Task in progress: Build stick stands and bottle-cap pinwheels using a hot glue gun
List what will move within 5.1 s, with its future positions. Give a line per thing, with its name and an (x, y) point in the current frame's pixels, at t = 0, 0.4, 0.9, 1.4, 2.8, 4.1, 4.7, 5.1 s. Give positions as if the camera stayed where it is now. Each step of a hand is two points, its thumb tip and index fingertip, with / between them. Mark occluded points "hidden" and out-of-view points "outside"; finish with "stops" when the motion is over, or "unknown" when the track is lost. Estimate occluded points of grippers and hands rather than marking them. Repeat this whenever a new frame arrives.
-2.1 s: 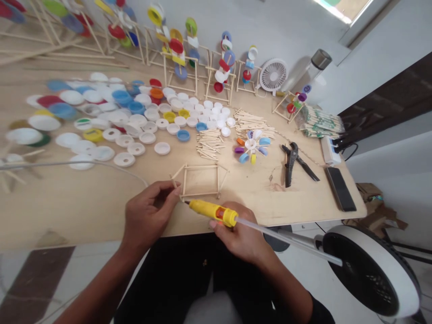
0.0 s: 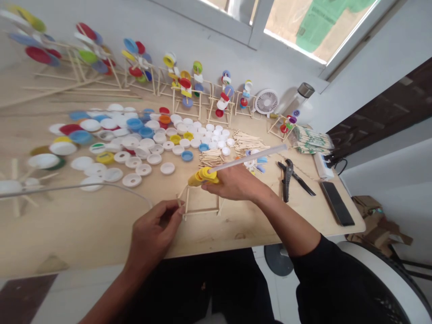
yellow hot glue gun: (203, 176) (202, 176) (201, 174) (199, 174) (255, 177) (258, 199) (261, 199) (262, 201)
right hand: (204, 185)/(209, 184) (203, 185)/(210, 184) (200, 184)/(210, 183) (198, 184)/(209, 181) (246, 188)/(245, 196) (252, 206)/(247, 212) (256, 207)/(249, 216) (257, 210)/(251, 219)

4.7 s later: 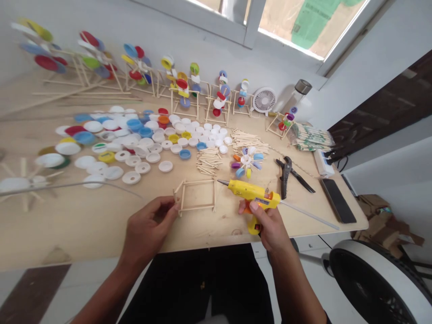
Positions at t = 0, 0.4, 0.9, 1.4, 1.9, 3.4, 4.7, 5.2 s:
yellow hot glue gun: (254, 194) (256, 196) (256, 197) (249, 200) (238, 201) (198, 168) stops
right hand: (249, 202)/(243, 211) (250, 204)/(245, 214) (250, 205)/(245, 213) (243, 207)/(239, 216) (232, 209)/(228, 218) (197, 178)/(202, 177) (190, 179)/(201, 176) (191, 180)/(201, 177)

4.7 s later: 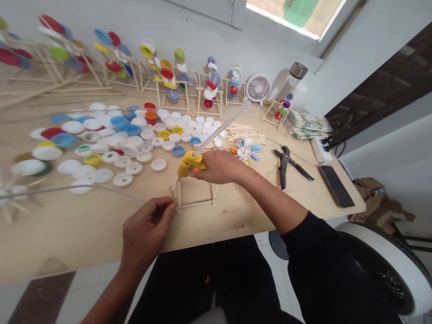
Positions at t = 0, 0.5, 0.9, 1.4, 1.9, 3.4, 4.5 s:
yellow hot glue gun: (190, 163) (190, 163) (190, 162) (205, 142) (244, 170) (230, 214) (230, 215)
right hand: (185, 176)/(197, 172) (187, 177)/(197, 173) (186, 176)/(197, 172) (198, 155)/(200, 154) (236, 180)/(235, 189) (223, 226)/(222, 224) (224, 227)/(222, 225)

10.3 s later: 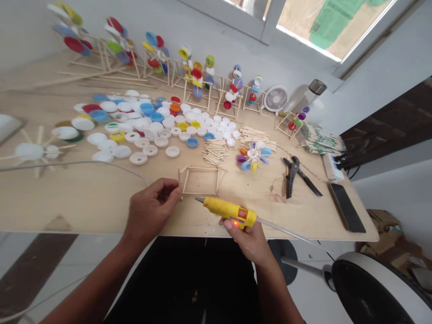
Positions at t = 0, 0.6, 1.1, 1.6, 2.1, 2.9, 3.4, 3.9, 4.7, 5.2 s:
yellow hot glue gun: (232, 212) (231, 211) (231, 211) (232, 211) (231, 210) (232, 211) (224, 189) (206, 170) (203, 169) (225, 180)
right hand: (223, 222)/(222, 221) (223, 221)/(221, 221) (224, 222)/(222, 224) (223, 222)/(220, 222) (223, 221)/(221, 223) (224, 221)/(221, 221) (216, 199)/(209, 196) (196, 177)/(193, 176) (193, 177)/(190, 174) (216, 188)/(212, 184)

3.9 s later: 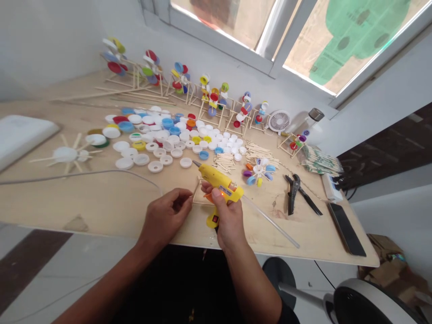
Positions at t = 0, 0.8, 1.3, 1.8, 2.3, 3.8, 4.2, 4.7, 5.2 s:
yellow hot glue gun: (220, 183) (219, 182) (237, 193) (266, 201) (264, 205) stops
right hand: (213, 188)/(207, 187) (211, 188)/(205, 185) (229, 199)/(224, 195) (259, 206)/(253, 204) (258, 210)/(250, 209) stops

